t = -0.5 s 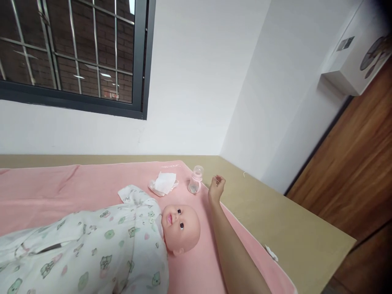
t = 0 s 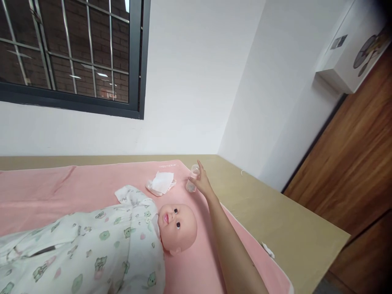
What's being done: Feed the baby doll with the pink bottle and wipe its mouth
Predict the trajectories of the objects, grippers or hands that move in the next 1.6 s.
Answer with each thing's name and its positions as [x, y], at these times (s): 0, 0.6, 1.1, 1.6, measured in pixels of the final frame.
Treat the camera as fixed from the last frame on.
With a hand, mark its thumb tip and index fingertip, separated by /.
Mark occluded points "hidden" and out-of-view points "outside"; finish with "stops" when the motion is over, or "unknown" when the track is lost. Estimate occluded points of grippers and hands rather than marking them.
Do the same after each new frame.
pink baby bottle: [192, 181] [187, 172] [136, 195] [125, 198]
clear bottle cap: [195, 170] [194, 160] [156, 169] [143, 180]
right hand: [190, 177]/[197, 161] [188, 171]/[197, 154] [138, 200]/[160, 154] [134, 199]/[141, 166]

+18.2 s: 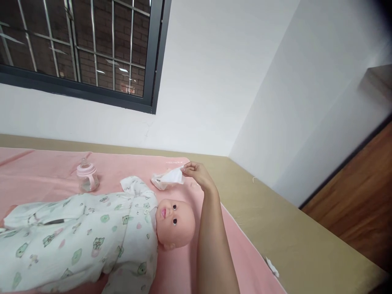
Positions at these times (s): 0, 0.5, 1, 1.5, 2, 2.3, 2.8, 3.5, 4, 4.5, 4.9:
white tissue: [173, 176] [176, 171] [174, 176] [159, 214] [143, 226] [142, 233] [147, 232] [148, 226] [150, 218] [153, 214] [154, 211]
right hand: [180, 170]/[183, 169] [181, 168]/[183, 170] [178, 167]/[179, 166] [155, 199]/[149, 202] [167, 170]/[160, 168] [173, 172]/[168, 172] [172, 183]/[169, 185] [175, 183]/[173, 184] stops

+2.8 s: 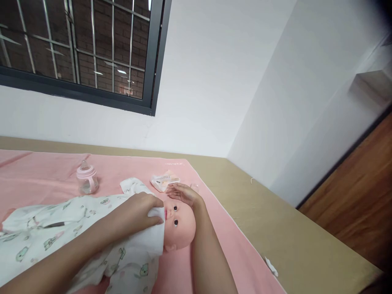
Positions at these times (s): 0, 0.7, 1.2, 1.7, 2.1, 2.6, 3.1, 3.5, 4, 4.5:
white tissue: [149, 234] [150, 227] [151, 220] [154, 216] [155, 212] [157, 218] [157, 213] [154, 224] [150, 233] [150, 225]
left hand: [157, 216]/[149, 219] [154, 210]/[156, 214] [152, 204]/[153, 212] [152, 199]/[159, 207] [151, 198]/[162, 205] [146, 208]/[161, 220] [147, 204]/[162, 211] [154, 207]/[164, 212] [156, 216]/[156, 221] [156, 208]/[158, 213]

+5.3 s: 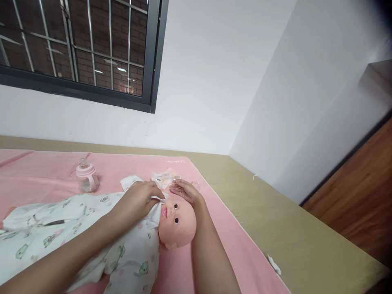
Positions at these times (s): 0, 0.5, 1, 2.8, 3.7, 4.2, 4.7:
pink baby bottle: [88, 177] [88, 177] [88, 177] [88, 177] [88, 177] [81, 176] [82, 172]
clear bottle cap: [196, 185] [196, 185] [196, 185] hidden hidden [197, 180] [199, 176]
white tissue: [153, 214] [155, 223] [157, 214] [168, 176] stops
left hand: [154, 197]/[164, 202] [154, 211]/[169, 216] [153, 206]/[166, 208] [111, 152]/[113, 146] [70, 162]/[74, 153] [81, 174]/[89, 164] [90, 168]/[92, 164]
right hand: [176, 181]/[174, 181] [176, 181]/[174, 182] [176, 181]/[174, 181] [180, 165]/[171, 167] [181, 174]/[180, 171] [192, 181]/[201, 175] [192, 175]/[198, 172]

